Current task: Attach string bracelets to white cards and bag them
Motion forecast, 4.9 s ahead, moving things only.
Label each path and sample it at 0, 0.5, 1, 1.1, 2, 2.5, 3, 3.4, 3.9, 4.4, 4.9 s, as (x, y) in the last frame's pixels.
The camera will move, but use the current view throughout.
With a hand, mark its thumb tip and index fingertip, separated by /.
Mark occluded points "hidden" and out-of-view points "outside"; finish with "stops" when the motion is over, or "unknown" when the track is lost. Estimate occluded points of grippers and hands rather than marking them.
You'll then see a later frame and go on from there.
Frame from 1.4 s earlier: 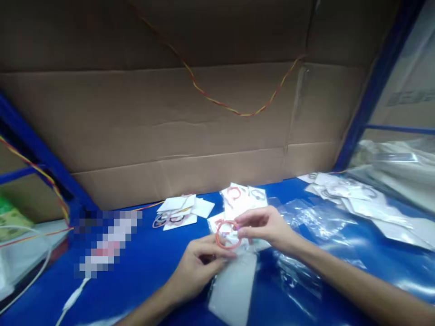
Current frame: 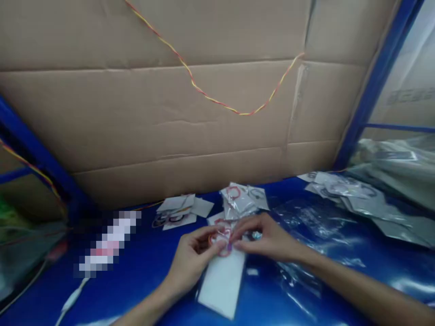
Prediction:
red string bracelet: (222, 242) (223, 243) (225, 245) (225, 245) (226, 238) (228, 238) (227, 247) (230, 253) (229, 254) (232, 261) (232, 260)
white card in clear sleeve: (222, 281) (222, 280) (227, 284) (227, 286) (235, 272) (234, 265) (233, 272) (232, 273) (229, 267) (232, 273) (234, 271)
left hand: (226, 241)/(224, 225) (226, 242)/(226, 239) (228, 245)/(225, 239) (228, 245)/(225, 239) (223, 244)/(230, 240) (221, 245)/(234, 235) (222, 244)/(232, 234) (224, 243)/(224, 245) (221, 243)/(223, 238) (220, 241)/(220, 243) (220, 242)/(218, 244)
right hand: (234, 245)/(230, 245) (234, 246)/(225, 231) (234, 246)/(232, 246) (234, 245)/(232, 246) (233, 237)/(231, 229) (234, 235)/(230, 227) (233, 243)/(228, 236) (234, 246)/(235, 246) (233, 243)/(227, 234) (233, 246)/(230, 241) (234, 245)/(224, 225)

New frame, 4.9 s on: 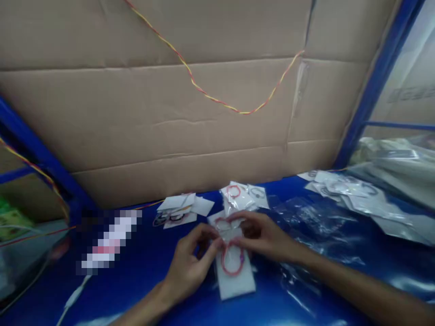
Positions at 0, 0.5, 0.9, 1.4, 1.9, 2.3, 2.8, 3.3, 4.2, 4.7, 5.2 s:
red string bracelet: (232, 259) (230, 254) (229, 248) (228, 248) (229, 246) (227, 246) (226, 249) (226, 249) (228, 252) (228, 247) (219, 227)
white card in clear sleeve: (235, 269) (231, 260) (229, 255) (228, 254) (228, 251) (226, 253) (225, 254) (224, 255) (227, 260) (228, 256) (221, 234)
left hand: (220, 240)/(218, 243) (219, 235)/(217, 227) (220, 231)/(216, 230) (220, 229)/(217, 230) (218, 229)/(216, 231) (215, 226)/(216, 232) (215, 226)/(215, 231) (217, 228)/(214, 227) (221, 233)/(220, 220) (219, 230)/(220, 226) (208, 219)/(206, 212)
right hand: (234, 243)/(224, 224) (233, 241)/(226, 226) (236, 229)/(235, 211) (235, 230)/(228, 220) (235, 229)/(230, 218) (234, 228)/(231, 224) (233, 228)/(233, 229) (234, 230)/(230, 226) (234, 232)/(227, 227) (236, 226)/(233, 226) (234, 245)/(228, 239)

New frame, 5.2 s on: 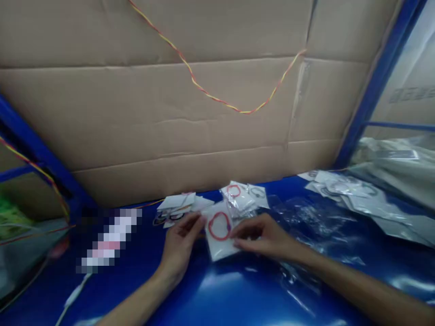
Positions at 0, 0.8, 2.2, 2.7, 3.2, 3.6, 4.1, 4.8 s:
red string bracelet: (220, 226) (234, 192) (232, 196) stops
white card in clear sleeve: (221, 233) (235, 196) (230, 195) stops
clear plastic bag: hidden hidden (293, 232) (295, 212) (294, 209) (282, 215) (272, 224) (256, 269)
white card with faint print: hidden hidden hidden hidden hidden hidden (185, 202) (236, 224)
left hand: (208, 218)/(207, 211) (226, 244)/(227, 247) (230, 257)/(231, 232) (223, 251)/(233, 234) (198, 218)/(200, 208) (185, 211)/(183, 203) (178, 205)/(179, 202) (214, 247)/(227, 245)
right hand: (234, 244)/(228, 238) (247, 205)/(241, 194) (281, 240)/(287, 241) (282, 207)/(297, 208) (279, 195)/(292, 209) (269, 200)/(275, 214) (259, 207)/(258, 225) (251, 224)/(246, 239)

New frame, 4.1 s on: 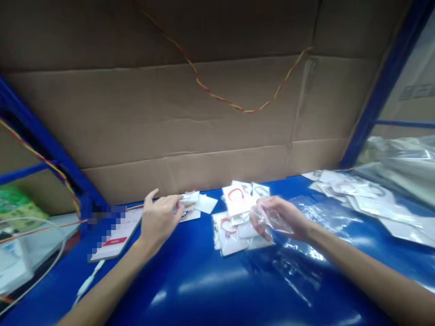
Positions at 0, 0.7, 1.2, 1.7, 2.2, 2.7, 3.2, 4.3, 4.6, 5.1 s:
clear plastic bag: (275, 222) (258, 266) (246, 251) (242, 262) (245, 255) (246, 255) (244, 259) (244, 268) (246, 271) (248, 274)
white card with faint print: (189, 199) (239, 222) (238, 220) (238, 218) (243, 224) (243, 223) (245, 224) (257, 197) (252, 207) (248, 211)
left hand: (182, 202)/(184, 199) (217, 244)/(230, 242) (224, 231)/(234, 223) (237, 233)/(244, 227) (230, 237)/(229, 240) (231, 232)/(227, 234) (234, 233)/(231, 241) (239, 234)/(241, 248) (241, 232)/(243, 246) (243, 237)/(247, 251)
right hand: (262, 206)/(261, 224) (254, 222)/(249, 236) (246, 219)/(244, 231) (243, 226)/(244, 238) (243, 221)/(240, 231) (239, 230)/(239, 230) (241, 224)/(244, 233) (254, 204)/(253, 191) (250, 213)/(247, 207) (248, 216)/(244, 211)

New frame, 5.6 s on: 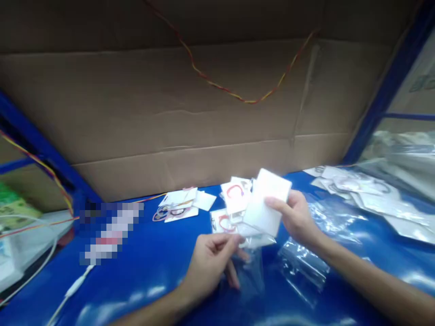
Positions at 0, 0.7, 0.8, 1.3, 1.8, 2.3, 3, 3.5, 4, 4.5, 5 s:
clear plastic bag: (247, 272) (250, 277) (250, 277) (250, 275) (248, 275) (247, 278) (249, 279) (253, 282) (253, 281) (251, 282) (249, 272)
white card with faint print: (267, 202) (252, 210) (252, 212) (272, 204) (279, 204) (253, 224) (247, 215) (248, 214) (249, 217) (246, 221) (247, 253)
left hand: (243, 236)/(247, 249) (245, 239)/(249, 249) (246, 240)/(249, 250) (246, 241)/(241, 248) (243, 236)/(238, 245) (243, 236)/(238, 245) (249, 242)/(247, 250) (250, 245)/(247, 262) (252, 249)/(249, 265) (251, 247)/(249, 264) (246, 243)/(247, 255)
right hand: (261, 200)/(255, 200) (248, 211)/(242, 209) (248, 212)/(243, 209) (266, 200)/(254, 189) (275, 188)/(265, 199) (252, 211)/(246, 184) (252, 209)/(252, 188) (253, 210)/(252, 185) (254, 205)/(252, 182) (251, 212)/(248, 191) (248, 225)/(250, 225)

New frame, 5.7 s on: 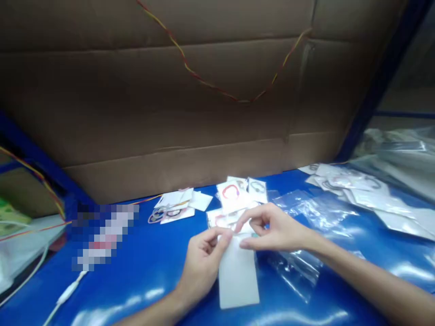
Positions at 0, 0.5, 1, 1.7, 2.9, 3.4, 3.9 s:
clear plastic bag: (239, 269) (242, 271) (242, 241) (252, 237) (237, 232) (234, 238) (233, 240)
white card with faint print: (239, 271) (242, 274) (242, 243) (252, 238) (237, 234) (234, 239) (234, 241)
left hand: (234, 233)/(236, 241) (224, 240)/(245, 230) (231, 230)/(227, 233) (183, 197)/(184, 190) (229, 231)/(236, 224) (227, 227)/(233, 225) (229, 224)/(230, 229)
right hand: (242, 251)/(235, 236) (247, 241)/(241, 239) (250, 209)/(231, 208) (243, 211)/(240, 206) (241, 217)/(236, 214) (240, 235)/(242, 237) (251, 197)/(252, 197)

